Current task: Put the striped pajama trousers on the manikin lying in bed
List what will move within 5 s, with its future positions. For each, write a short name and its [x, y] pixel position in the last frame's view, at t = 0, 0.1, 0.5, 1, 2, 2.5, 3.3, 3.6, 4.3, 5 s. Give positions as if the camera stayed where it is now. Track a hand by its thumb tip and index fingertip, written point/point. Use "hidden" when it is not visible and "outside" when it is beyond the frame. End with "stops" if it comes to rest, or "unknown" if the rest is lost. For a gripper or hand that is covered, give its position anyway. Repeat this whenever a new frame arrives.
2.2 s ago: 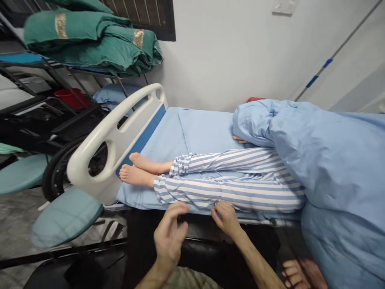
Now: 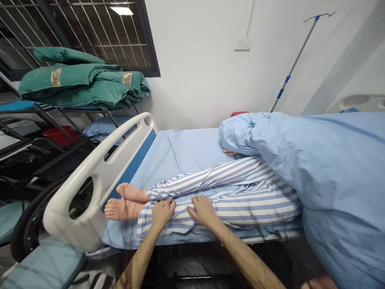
right hand: [189, 208]/[191, 204] [189, 206]/[192, 204] [195, 197]/[194, 203] [170, 173]/[168, 180] [174, 175]/[174, 184] [171, 170]/[172, 179] [177, 170]/[175, 178] [178, 169]/[176, 176] [189, 159]/[190, 167] [193, 164]/[194, 171]

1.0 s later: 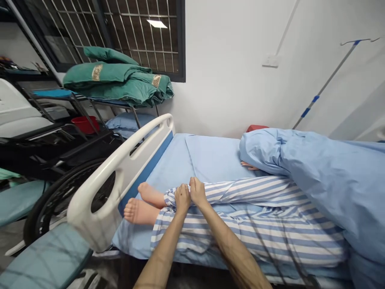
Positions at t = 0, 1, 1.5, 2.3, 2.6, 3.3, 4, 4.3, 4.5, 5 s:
left hand: [186, 187]/[189, 190] [184, 181]/[187, 186] [187, 184]/[189, 188] [190, 166]/[192, 173] [193, 178]/[194, 186] [196, 180]/[197, 187] [204, 166]/[205, 172] unknown
right hand: [192, 179]/[188, 186] [195, 181]/[194, 191] [193, 176]/[192, 185] [197, 176]/[195, 184] [198, 175]/[195, 183] [212, 167]/[213, 175] [214, 173]/[214, 181] stops

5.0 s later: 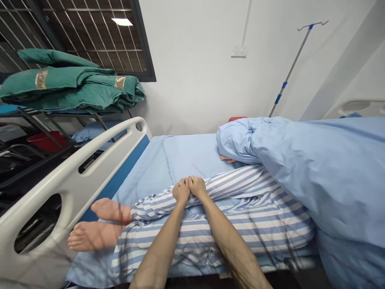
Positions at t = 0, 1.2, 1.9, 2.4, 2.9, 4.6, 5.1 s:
left hand: [186, 179]/[187, 183] [196, 173]/[199, 179] [199, 167]/[203, 176] [212, 168]/[215, 174] [213, 168]/[215, 176] [223, 168]/[225, 174] [193, 164]/[192, 171]
right hand: [189, 175]/[188, 182] [200, 165]/[201, 173] [214, 164]/[215, 173] [216, 164]/[216, 172] [225, 151]/[227, 160] unknown

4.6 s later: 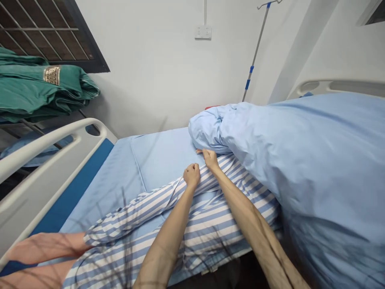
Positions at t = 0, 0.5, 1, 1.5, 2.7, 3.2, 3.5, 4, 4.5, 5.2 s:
left hand: [195, 165]/[198, 171] [158, 167]/[157, 175] [111, 208]/[107, 219] [112, 210]/[114, 217] unknown

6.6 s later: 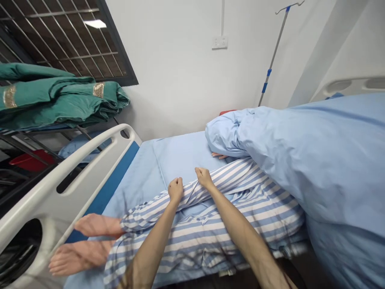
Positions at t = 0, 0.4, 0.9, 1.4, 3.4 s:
left hand: [180, 179]/[179, 187] [192, 168]/[193, 175] [197, 175]/[198, 182] [202, 165]/[203, 172] [220, 161]/[222, 170]
right hand: [196, 169]/[199, 178] [199, 166]/[200, 175] [205, 163]/[205, 171] [210, 162]/[208, 171] [222, 156]/[221, 162]

